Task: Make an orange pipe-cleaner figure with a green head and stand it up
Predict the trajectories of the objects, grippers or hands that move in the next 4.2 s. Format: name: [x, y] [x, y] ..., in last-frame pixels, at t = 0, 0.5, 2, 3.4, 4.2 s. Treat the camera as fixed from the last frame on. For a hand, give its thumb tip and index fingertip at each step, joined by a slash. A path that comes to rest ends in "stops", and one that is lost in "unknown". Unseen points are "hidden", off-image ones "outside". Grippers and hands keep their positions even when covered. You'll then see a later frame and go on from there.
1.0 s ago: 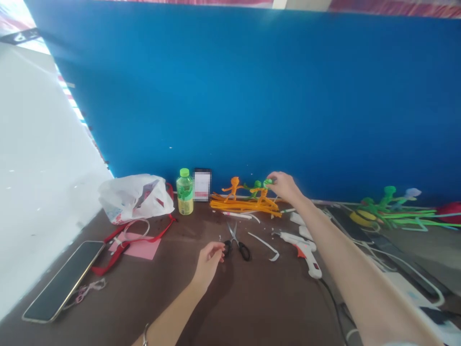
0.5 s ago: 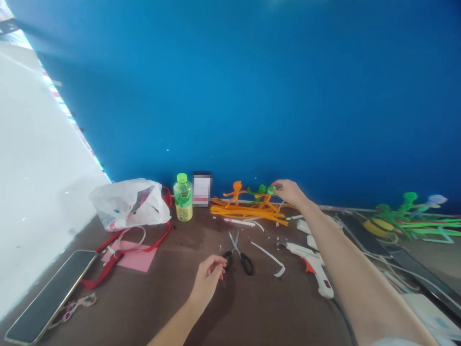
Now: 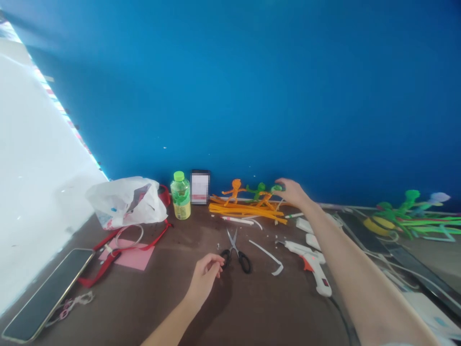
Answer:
bundle of orange pipe cleaners: [247, 210] [247, 210] [247, 210] [250, 214] [236, 244]
black-handled scissors: [234, 249] [234, 249] [243, 261] [253, 268] [253, 268]
left hand: [221, 262]/[223, 263] [220, 260]/[222, 261] [213, 232]/[217, 226] [233, 194]/[234, 197] [233, 199]/[229, 205]
right hand: [273, 190]/[273, 182] [279, 182]/[276, 182] [245, 272]/[238, 266] [239, 213]/[233, 209] [233, 243]/[221, 232]

